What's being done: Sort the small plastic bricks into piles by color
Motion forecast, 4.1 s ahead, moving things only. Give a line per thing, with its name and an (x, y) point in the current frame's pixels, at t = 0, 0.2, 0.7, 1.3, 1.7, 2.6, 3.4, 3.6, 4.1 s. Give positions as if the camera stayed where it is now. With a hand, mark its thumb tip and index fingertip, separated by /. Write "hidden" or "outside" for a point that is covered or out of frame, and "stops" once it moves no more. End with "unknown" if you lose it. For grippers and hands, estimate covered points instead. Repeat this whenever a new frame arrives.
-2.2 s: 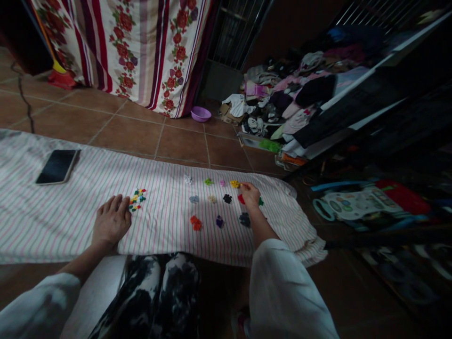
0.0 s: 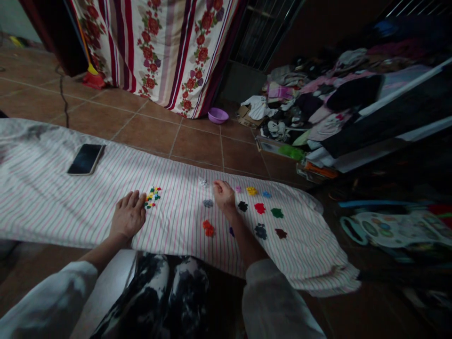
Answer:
small dark green bricks: (159, 188) (159, 188) (158, 190) (157, 193) (156, 192) (153, 193) (162, 192) (163, 192) (170, 196)
right hand: (215, 187)/(211, 183) (182, 193)/(176, 190) (159, 189)/(150, 185) (158, 193)/(152, 189) (157, 194)/(153, 191) (153, 193)/(152, 191) (161, 189)/(162, 188) (161, 190)/(164, 189) (168, 195)/(169, 194)

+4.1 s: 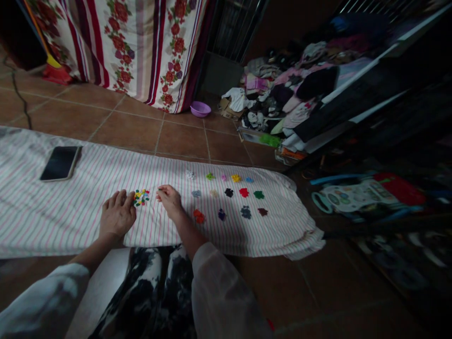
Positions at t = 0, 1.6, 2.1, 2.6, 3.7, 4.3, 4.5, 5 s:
small dark green bricks: (160, 191) hidden hidden (260, 196) hidden hidden hidden hidden

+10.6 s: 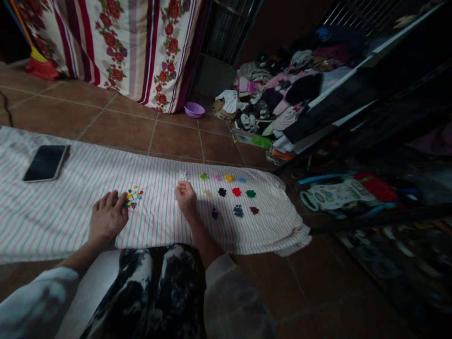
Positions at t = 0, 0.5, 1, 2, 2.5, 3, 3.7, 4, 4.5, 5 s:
small yellow bricks: (179, 186) (204, 190) (229, 183) (234, 177) (232, 178) (231, 179) hidden hidden hidden hidden
right hand: (177, 188)/(176, 185) (201, 191)/(200, 190) (232, 182)/(230, 181) (235, 176)/(232, 176) unknown

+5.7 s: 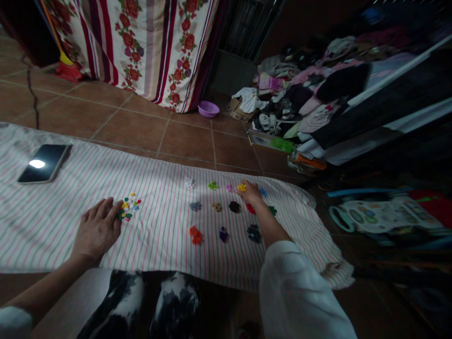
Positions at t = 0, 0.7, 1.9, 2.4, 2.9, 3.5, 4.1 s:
right hand: (236, 191)/(242, 182) (236, 185)/(242, 184) (239, 186)/(244, 186) (241, 185)/(244, 185) (250, 187)/(247, 188) (237, 190)/(235, 191) (239, 190)/(235, 189)

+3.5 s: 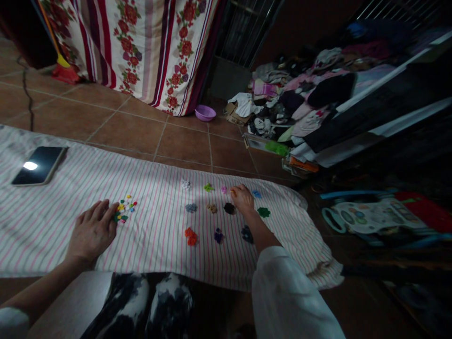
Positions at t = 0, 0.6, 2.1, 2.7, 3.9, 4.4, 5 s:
right hand: (232, 192)/(230, 193) (234, 192)/(230, 191) (200, 189)/(202, 186) (202, 190)/(202, 184) (222, 190)/(222, 187) stops

